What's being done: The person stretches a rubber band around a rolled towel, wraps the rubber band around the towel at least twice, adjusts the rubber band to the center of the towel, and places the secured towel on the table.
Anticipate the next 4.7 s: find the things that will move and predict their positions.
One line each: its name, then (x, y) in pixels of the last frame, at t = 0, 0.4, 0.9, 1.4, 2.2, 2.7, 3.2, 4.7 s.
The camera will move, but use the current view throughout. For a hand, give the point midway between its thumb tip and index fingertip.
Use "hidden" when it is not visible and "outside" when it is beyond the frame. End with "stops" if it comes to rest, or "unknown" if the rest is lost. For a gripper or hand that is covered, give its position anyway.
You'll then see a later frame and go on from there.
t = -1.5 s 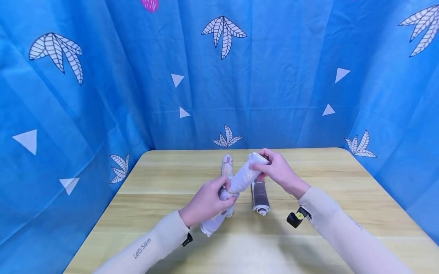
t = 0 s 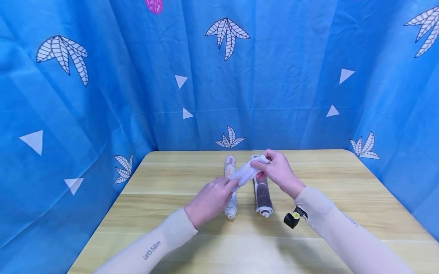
purple striped rolled towel: (239, 180) (237, 184) (231, 191) (232, 194) (230, 185) (230, 186) (228, 188) (208, 186)
left hand: (234, 189) (232, 195) (228, 197) (230, 193) (231, 191) (229, 198) (227, 199) (209, 182)

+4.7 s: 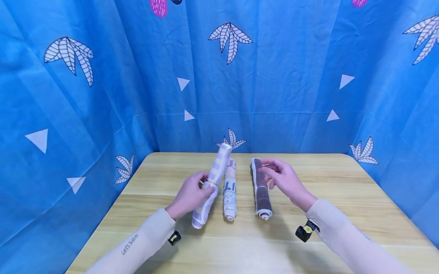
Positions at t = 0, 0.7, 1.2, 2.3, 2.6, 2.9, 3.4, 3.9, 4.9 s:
purple striped rolled towel: (212, 185) (187, 184) (180, 189) (172, 206) (170, 182) stops
white rolled towel with colorful print: (230, 190) (230, 190) (230, 190) (230, 190) (230, 190) (230, 190) (221, 187) (220, 188) (214, 180)
left hand: (210, 183) (186, 179) (178, 185) (191, 175) (207, 173) (219, 174) (231, 180) (228, 180) (234, 174)
right hand: (259, 166) (268, 177) (270, 179) (279, 182) (282, 183) (283, 186) (285, 184) (290, 184) (289, 193)

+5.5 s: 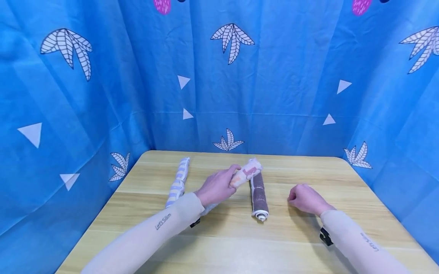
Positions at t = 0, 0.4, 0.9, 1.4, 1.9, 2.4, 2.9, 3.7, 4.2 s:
white rolled towel with colorful print: (235, 183) (236, 188) (235, 190) (235, 191) (236, 192) (236, 192) (242, 193) (244, 196) (247, 199)
thin yellow rubber band: hidden hidden hidden hidden hidden (283, 194) (278, 193) (271, 192) (270, 193)
left hand: (235, 178) (235, 184) (234, 188) (234, 189) (234, 189) (235, 190) (242, 193) (244, 196) (246, 198)
right hand: (288, 204) (293, 204) (287, 201) (287, 208) (280, 201) (277, 191) (270, 194) (264, 191) (260, 196)

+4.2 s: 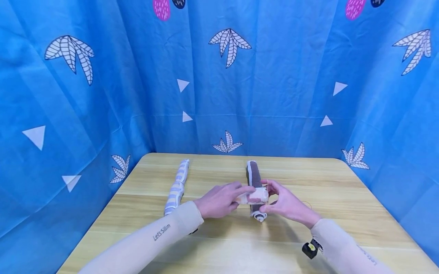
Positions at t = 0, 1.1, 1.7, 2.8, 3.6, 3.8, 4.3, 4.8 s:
white rolled towel with colorful print: (244, 199) (245, 200) (257, 197) (231, 208) (227, 214) (225, 215) (218, 219) (214, 221)
thin yellow rubber band: (267, 193) (260, 195) (252, 196) (247, 192) (237, 194) (238, 195) (239, 201) (239, 203)
left hand: (244, 198) (243, 199) (245, 199) (238, 189) (237, 197) (236, 200) (235, 202) (234, 206)
right hand: (257, 196) (252, 195) (248, 197) (250, 200) (252, 177) (245, 183) (241, 199) (240, 202)

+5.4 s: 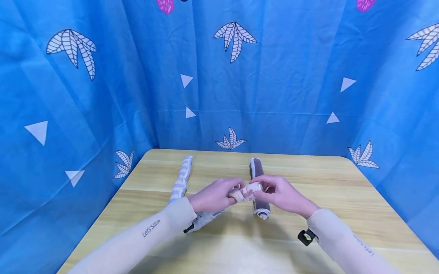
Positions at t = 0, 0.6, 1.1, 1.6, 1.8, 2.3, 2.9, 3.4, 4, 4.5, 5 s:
white rolled towel with colorful print: (233, 198) (244, 197) (248, 199) (241, 202) (245, 200) (230, 207) (247, 190) (243, 197) (241, 194) (235, 194) (242, 195)
left hand: (238, 196) (250, 196) (246, 202) (242, 201) (249, 198) (244, 193) (249, 191) (242, 200) (244, 196) (244, 196) (250, 196)
right hand: (249, 190) (253, 184) (254, 187) (259, 182) (256, 185) (252, 181) (254, 180) (249, 187) stops

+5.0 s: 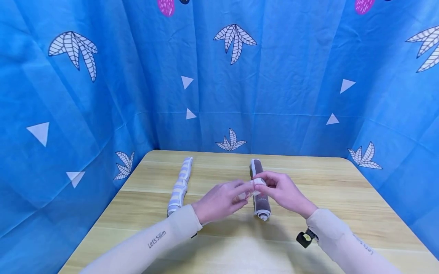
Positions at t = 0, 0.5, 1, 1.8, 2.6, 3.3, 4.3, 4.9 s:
white rolled towel with colorful print: (242, 196) (247, 187) (244, 195) (232, 198) (245, 190) (247, 190) (240, 191) (235, 192)
left hand: (251, 196) (243, 200) (241, 203) (240, 193) (244, 192) (242, 199) (239, 193) (238, 194)
right hand: (251, 185) (248, 186) (258, 181) (253, 181) (255, 177) (254, 180) (255, 174) (252, 185)

